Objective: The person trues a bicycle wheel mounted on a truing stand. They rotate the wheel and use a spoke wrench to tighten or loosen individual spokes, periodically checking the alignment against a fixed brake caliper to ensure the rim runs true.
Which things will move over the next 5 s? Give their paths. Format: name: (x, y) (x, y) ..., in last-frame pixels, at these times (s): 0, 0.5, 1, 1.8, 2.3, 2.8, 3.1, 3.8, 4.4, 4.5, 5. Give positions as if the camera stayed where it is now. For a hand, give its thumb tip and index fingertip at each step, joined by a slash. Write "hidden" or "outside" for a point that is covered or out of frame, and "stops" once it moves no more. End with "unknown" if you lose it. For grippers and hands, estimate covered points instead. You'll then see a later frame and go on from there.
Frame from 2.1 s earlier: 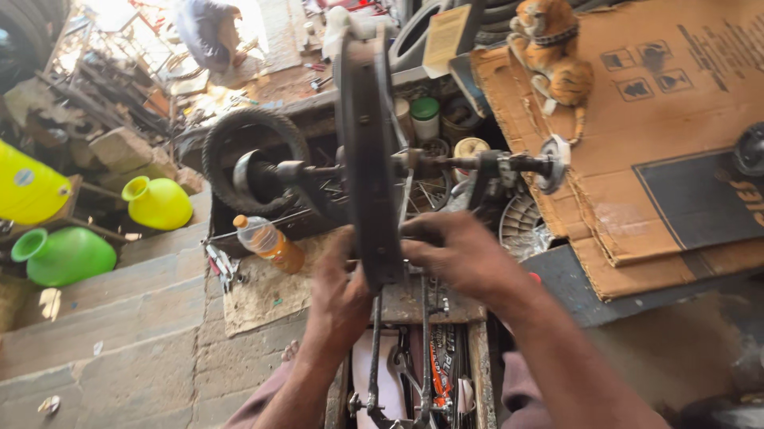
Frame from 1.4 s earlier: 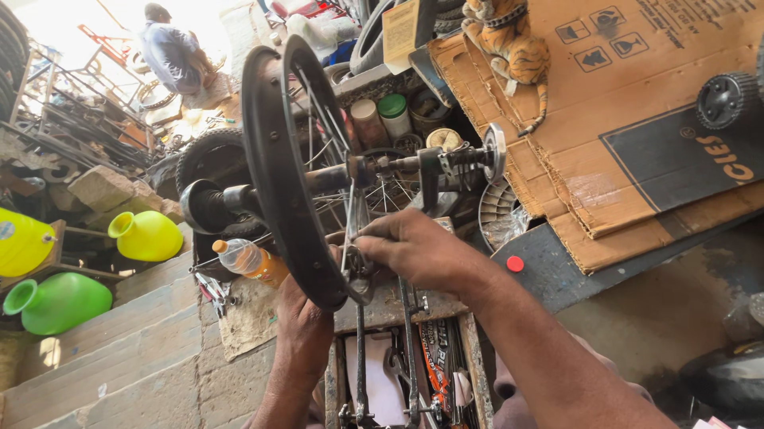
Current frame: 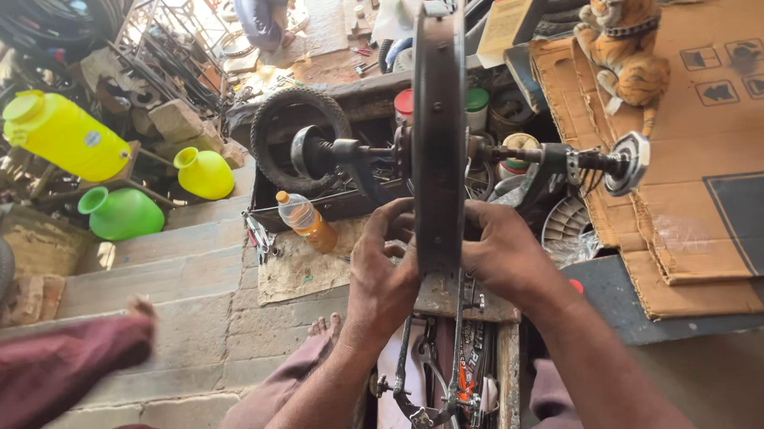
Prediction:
black spoked bicycle wheel: (438, 143) (451, 144) (415, 142) (459, 140) (467, 132) (469, 130) (474, 129) (452, 139) (462, 139) stops
left hand: (433, 229)/(410, 205) (431, 227)/(420, 211) (412, 243)/(419, 236) (420, 213)/(444, 204) (430, 213)/(437, 201) (436, 212)/(434, 201) (431, 215)/(432, 203) (423, 221)/(448, 220) (428, 207)/(429, 213) (420, 210)/(424, 200) (436, 214)/(434, 206)
right hand: (433, 242)/(434, 227) (458, 240)/(443, 221) (445, 227)/(448, 213) (443, 233)/(442, 233) (451, 237)/(448, 241) (452, 226)/(455, 230) (452, 227)/(457, 210) (450, 263)/(436, 233) (450, 239)/(445, 226) (446, 236)/(446, 219) (461, 220)/(464, 197)

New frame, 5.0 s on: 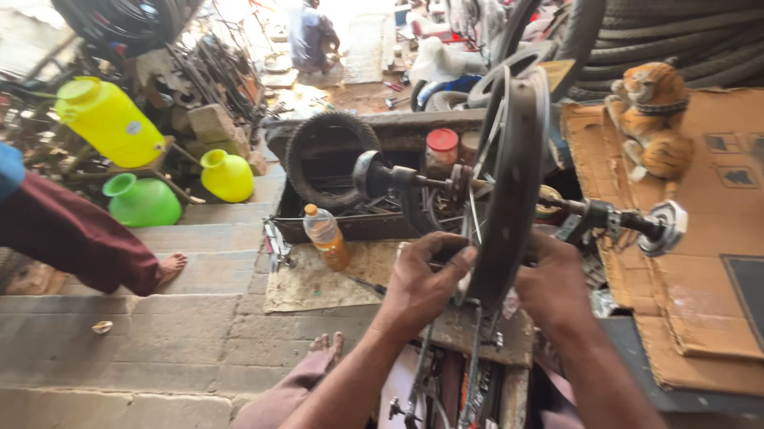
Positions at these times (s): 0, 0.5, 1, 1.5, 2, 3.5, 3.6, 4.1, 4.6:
black spoked bicycle wheel: (507, 188) (518, 184) (515, 183) (516, 184) (517, 184) (516, 182) (517, 182) (510, 186) (472, 185)
small round metal spoke wrench: hidden hidden hidden hidden hidden (467, 279) (470, 275) (464, 277) (483, 270)
left hand: (473, 252)/(468, 245) (476, 250)/(472, 242) (475, 249)/(473, 241) (476, 249)/(473, 242) (476, 256)/(463, 242) (470, 263)/(473, 246) (474, 259)/(480, 252) (461, 242)/(451, 260) (469, 274)/(464, 270)
right hand: (491, 262)/(496, 240) (492, 279)/(491, 273) (482, 274)/(485, 282) (479, 274)/(484, 274) (497, 268)/(496, 271) (488, 271)/(490, 278) (493, 278)/(491, 278) (487, 289)/(480, 281) (483, 263)/(482, 249)

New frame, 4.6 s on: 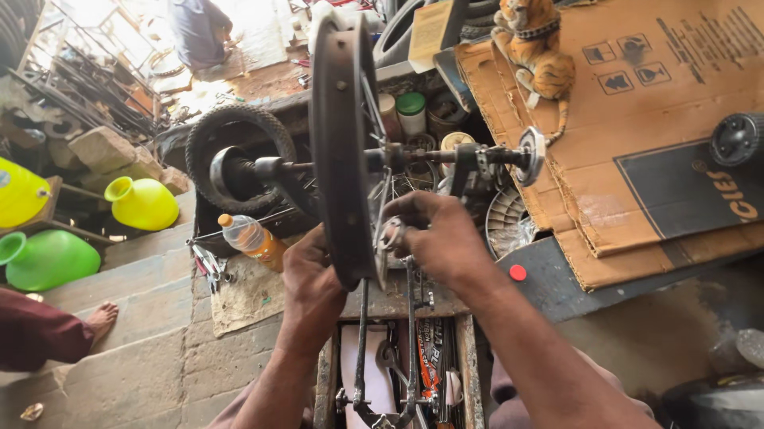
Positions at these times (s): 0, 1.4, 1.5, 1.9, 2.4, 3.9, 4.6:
black spoked bicycle wheel: (349, 153) (360, 151) (362, 150) (355, 151) (380, 154) (395, 136) (339, 155)
small round metal spoke wrench: (390, 235) hidden hidden (393, 247) hidden (396, 233) (375, 255)
left hand: (368, 245)/(367, 242) (375, 242)/(371, 240) (362, 228)/(364, 225) (389, 249)/(391, 245) (369, 222)/(358, 198) (355, 217)/(363, 228) (366, 250)/(365, 254)
right hand: (388, 228)/(385, 214) (379, 262)/(363, 229) (381, 260)/(363, 233) (391, 258)/(379, 236) (414, 243)/(408, 225) (436, 240)/(421, 225) (382, 250)/(385, 247)

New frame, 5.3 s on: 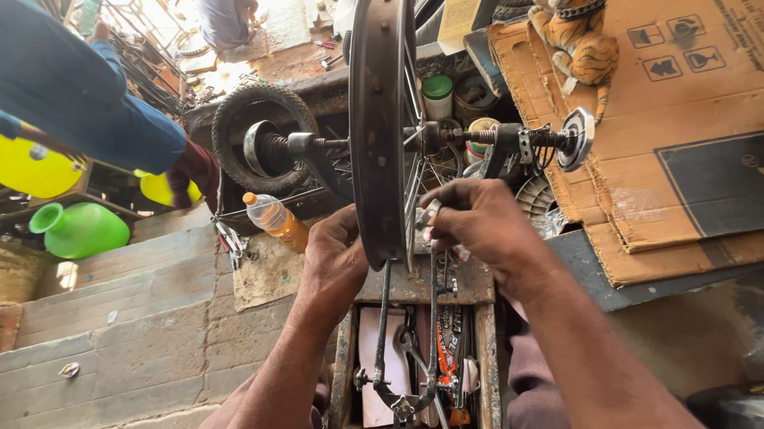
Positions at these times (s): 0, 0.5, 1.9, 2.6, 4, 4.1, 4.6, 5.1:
black spoked bicycle wheel: (382, 133) (407, 129) (424, 117) (377, 132) (367, 134) (365, 135) (422, 119) (421, 109)
small round metal spoke wrench: (429, 218) hidden hidden (400, 242) (401, 245) (399, 245) hidden hidden
left hand: (386, 220)/(394, 219) (392, 207)/(399, 195) (397, 203)/(386, 182) (382, 230)/(388, 204) (389, 212)/(371, 217) (391, 218)/(382, 213) (396, 202)/(398, 188) (398, 193)/(402, 194)
right hand: (425, 218)/(419, 211) (428, 240)/(411, 207) (421, 236)/(436, 217) (400, 226)/(396, 202) (407, 225)/(396, 199) (409, 223)/(400, 195) (441, 214)/(430, 202) (435, 220)/(437, 219)

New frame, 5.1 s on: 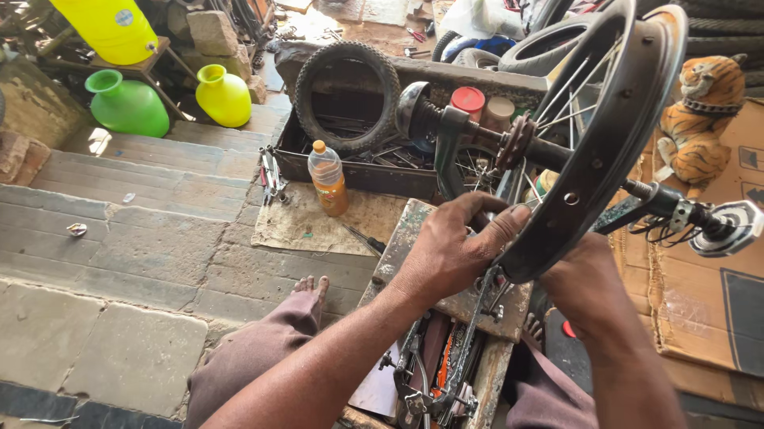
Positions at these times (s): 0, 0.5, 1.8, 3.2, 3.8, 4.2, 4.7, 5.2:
left hand: (522, 212)/(505, 212) (524, 220)/(497, 206) (519, 222)/(500, 190) (504, 214)/(511, 219) (523, 229)/(508, 234) (509, 202)/(506, 211) (517, 222)/(505, 214) (514, 221)/(493, 206)
right hand: (516, 248)/(516, 249) (519, 241)/(516, 234) (518, 222)/(523, 219) (514, 239)/(515, 233) (519, 256)/(516, 243) (513, 235)/(514, 236) (513, 223)/(522, 224) (513, 243)/(515, 242)

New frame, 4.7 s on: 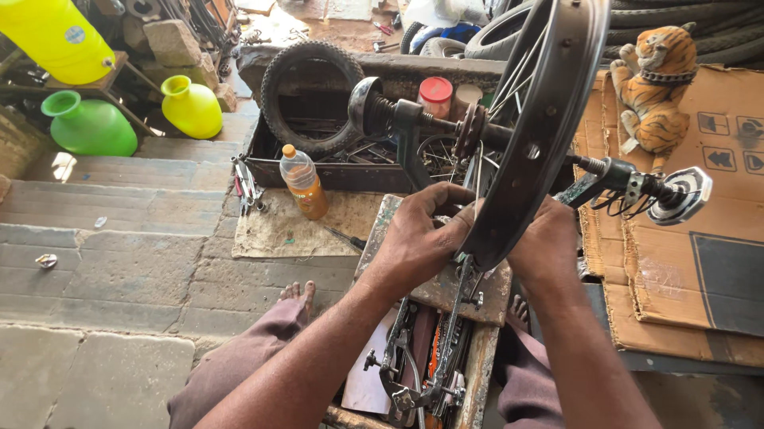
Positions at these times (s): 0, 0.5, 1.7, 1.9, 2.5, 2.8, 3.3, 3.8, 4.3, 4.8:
black spoked bicycle wheel: (531, 131) (527, 130) (466, 133) (460, 133) (470, 135) (470, 136) (464, 135) (484, 133) (515, 138) (553, 111)
small round metal spoke wrench: hidden hidden (461, 246) (462, 249) (461, 242) (464, 240) (462, 241) (490, 232) hidden hidden
left hand: (481, 208)/(471, 201) (478, 207)/(460, 194) (459, 225)/(455, 228) (454, 227)/(445, 230) (472, 224)/(456, 210) (473, 228)/(457, 217) (467, 215)/(453, 213) (469, 219)/(462, 212) (468, 190)/(469, 187) (499, 191)/(497, 196)
right hand: (480, 208)/(490, 209) (483, 228)/(485, 227) (462, 232)/(462, 211) (468, 233)/(465, 209) (482, 214)/(487, 193) (477, 220)/(479, 198) (466, 226)/(471, 210) (469, 236)/(469, 210) (470, 215)/(477, 195) (525, 208)/(509, 187)

